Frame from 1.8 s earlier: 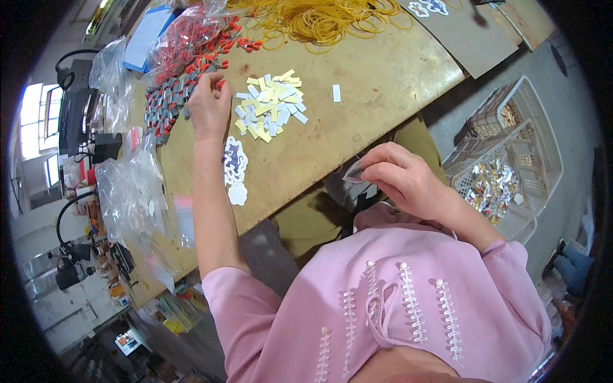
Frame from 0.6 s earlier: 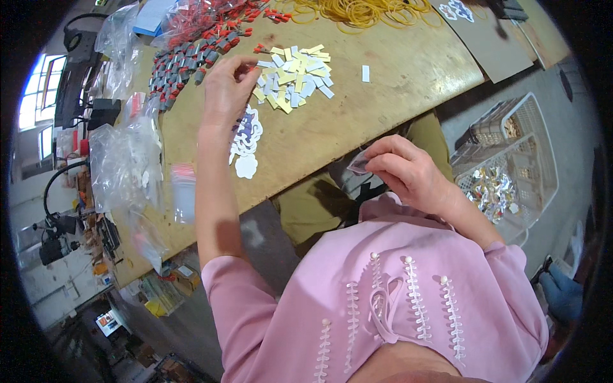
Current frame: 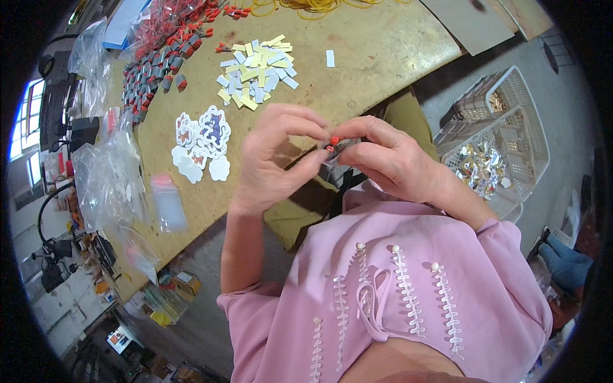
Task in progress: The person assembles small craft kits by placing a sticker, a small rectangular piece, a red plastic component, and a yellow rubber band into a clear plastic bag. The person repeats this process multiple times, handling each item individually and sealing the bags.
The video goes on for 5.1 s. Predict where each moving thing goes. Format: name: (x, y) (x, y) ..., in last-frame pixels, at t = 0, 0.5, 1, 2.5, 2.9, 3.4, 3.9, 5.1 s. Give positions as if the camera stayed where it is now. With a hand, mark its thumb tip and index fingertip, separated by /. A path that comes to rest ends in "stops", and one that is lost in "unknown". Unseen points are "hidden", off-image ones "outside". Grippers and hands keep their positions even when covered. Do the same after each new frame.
clear zip bag: (334, 156) (342, 155) (354, 142) (356, 142) (349, 152) (330, 167) (319, 170) (322, 203)
red and gray plastic component: (332, 144) (343, 153) (357, 148) (358, 145) (352, 154) (324, 170) (316, 172) hidden
bunch of yellow rubber bands: hidden hidden hidden outside (315, 81) (298, 164) (297, 187) (319, 203)
left hand: (312, 149)/(318, 134) (299, 37)/(305, 27) (301, 8)/(302, 0) outside (306, 78)/(304, 63) (262, 162)/(266, 151) (264, 178)/(275, 172) (316, 213)/(313, 203)
right hand: (352, 162)/(343, 159) (360, 165)/(356, 157) (374, 159)/(370, 151) (372, 157)/(369, 150) (369, 167)/(365, 159) (344, 181)/(334, 170) (344, 187)/(329, 180) (342, 213)/(326, 206)

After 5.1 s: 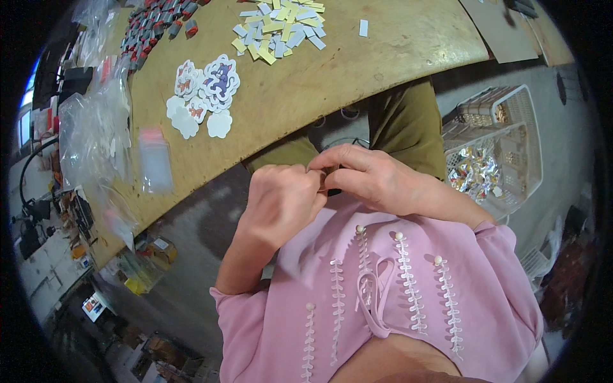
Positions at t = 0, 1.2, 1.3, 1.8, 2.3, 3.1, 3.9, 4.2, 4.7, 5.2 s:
clear zip bag: (326, 176) (338, 154) (335, 155) (326, 147) (378, 131) hidden hidden hidden hidden hidden
clear zip bag: hidden hidden hidden hidden hidden (154, 158) (315, 172) (318, 167) (332, 140) (332, 141)
bunch of yellow rubber bands: (323, 176) (331, 158) (332, 156) (339, 147) hidden hidden hidden hidden hidden hidden
left hand: (317, 186)/(315, 176) (319, 149)/(319, 143) (314, 147)/(315, 143) (327, 144)/(322, 138) (327, 162)/(325, 162) (168, 164)/(162, 162) (314, 197)/(317, 191) (312, 192)/(317, 186) (335, 155)/(322, 152) (324, 152)/(319, 153)
right hand: (346, 189)/(332, 179) (346, 153)/(337, 148) (347, 145)/(337, 135) (351, 134)/(346, 130) (411, 110)/(406, 110) (404, 124)/(402, 120) (326, 140)/(334, 172) (334, 154)/(341, 166) (328, 143)/(337, 151) (325, 143)/(336, 151)

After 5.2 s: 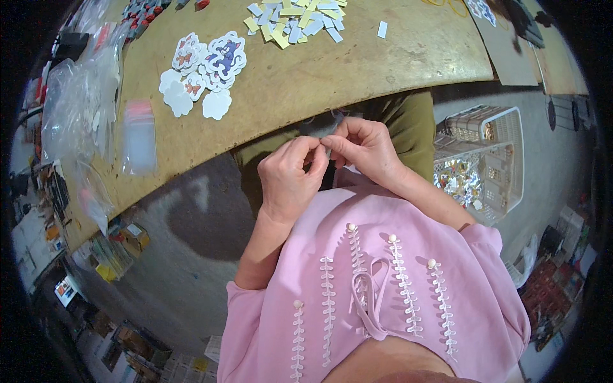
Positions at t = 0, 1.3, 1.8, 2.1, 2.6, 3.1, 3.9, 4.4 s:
clear zip bag: (329, 137) (321, 169) (314, 168) (317, 168) (299, 146) (303, 155) (316, 151) (315, 150)
white flower-shaped sticker: (216, 104) (216, 104) (216, 114) (216, 114) (250, 139) (300, 155) hidden hidden
left hand: (319, 147)/(314, 148) (227, 115)/(211, 100) (220, 124)/(211, 108) (211, 122)/(209, 113) (240, 139)/(232, 131) (292, 170)/(295, 148) (234, 77)/(222, 58) (223, 75)/(216, 67)
right hand: (322, 139)/(331, 148) (341, 176)/(334, 170) (335, 176)/(330, 169) (337, 176)/(333, 170) (327, 169)/(316, 156) (327, 175)/(315, 159) (340, 170)/(330, 156) (340, 171)/(330, 155)

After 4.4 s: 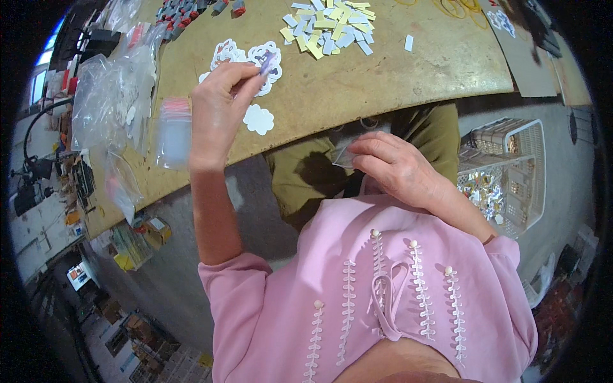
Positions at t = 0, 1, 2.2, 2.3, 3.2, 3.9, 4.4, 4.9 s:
clear zip bag: (346, 156) (348, 157) (343, 160) (345, 159) (343, 163) (350, 160) (357, 156) (364, 143)
purple cartoon sticker: (268, 65) (265, 63) (339, 160) (342, 158) (345, 162) hidden hidden (369, 136)
small rectangular adhesive piece: hidden hidden hidden hidden hidden (311, 52) (317, 55) (358, 130)
left hand: (260, 80)/(254, 72) (253, 73)/(249, 65) (333, 170)/(334, 157) (333, 170)/(334, 154) (322, 167)/(330, 156) (313, 67)/(296, 66) (311, 63)/(302, 60) (349, 137)/(346, 122)
right hand: (369, 176)/(359, 161) (371, 172)/(362, 162) (357, 178)/(348, 167) (358, 174)/(348, 165) (358, 180)/(348, 170) (372, 179)/(366, 166) (376, 177)/(369, 165) (377, 162)/(373, 146)

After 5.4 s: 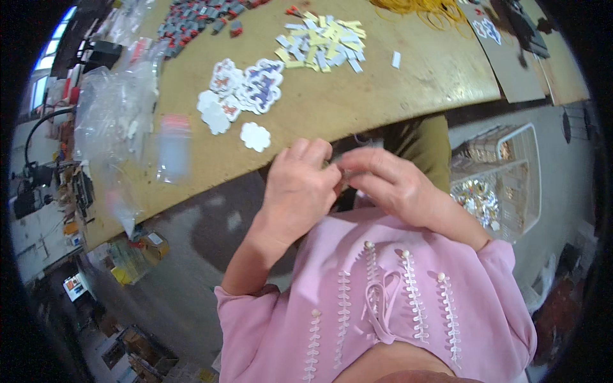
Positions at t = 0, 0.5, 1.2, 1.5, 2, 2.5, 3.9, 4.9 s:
clear zip bag: (342, 176) (356, 156) (380, 147) (380, 149) (401, 136) (394, 139) (391, 146) (380, 147)
gray and red plastic block: (236, 29) (226, 30) (397, 144) (392, 145) (411, 131) hidden hidden hidden
red and gray plastic component: (293, 11) (293, 11) (293, 11) (289, 13) (401, 129) hidden hidden hidden
bunch of yellow rubber bands: hidden hidden hidden hidden hidden hidden (361, 42) (354, 91)
left hand: (334, 182)/(335, 174) (230, 31)/(223, 21) (361, 122)/(377, 103) (280, 13)/(288, 4) (392, 133)/(400, 118) (367, 5)/outside (366, 51)/(360, 32) (339, 91)/(350, 79)
right hand: (361, 194)/(355, 179) (377, 172)/(373, 160) (388, 170)/(386, 157) (391, 170)/(390, 158) (403, 155)/(402, 143) (406, 160)/(405, 149) (399, 161)/(401, 155) (392, 165)/(393, 156)

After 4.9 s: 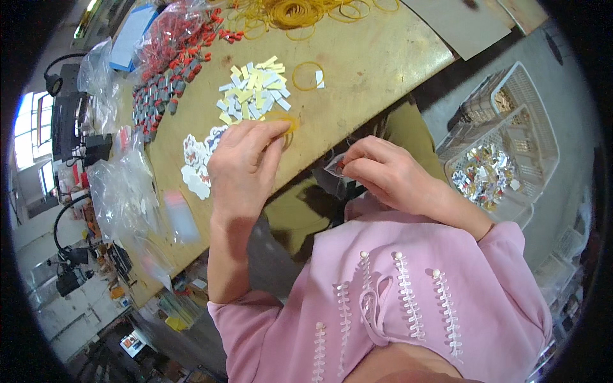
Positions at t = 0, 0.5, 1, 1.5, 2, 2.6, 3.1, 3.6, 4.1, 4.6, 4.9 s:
clear zip bag: (337, 169) (330, 177) (324, 187) (326, 194) (321, 197) (323, 200) (322, 203) (321, 204) (320, 203) (313, 198) (322, 198)
bunch of yellow rubber bands: (287, 131) (320, 166) (319, 189) (312, 194) (318, 197) (310, 200) (314, 200) (321, 203) (321, 200) (312, 194) (322, 200)
left hand: (274, 137)/(279, 123) (303, 170)/(302, 159) (315, 204)/(314, 197) (309, 203)/(307, 190) (309, 214)/(306, 205) (317, 232)/(315, 204) (316, 228)/(310, 210) (317, 224)/(314, 206) (323, 223)/(317, 205) (316, 205)/(298, 184) (314, 196)/(309, 188)
right hand: (355, 181)/(352, 173) (338, 197)/(323, 191) (337, 203)/(319, 196) (339, 207)/(321, 202) (334, 212)/(320, 204) (331, 213)/(323, 207) (336, 217)/(324, 208) (334, 215)/(326, 208) (334, 216)/(325, 204) (332, 199)/(325, 194) (330, 194)/(325, 188)

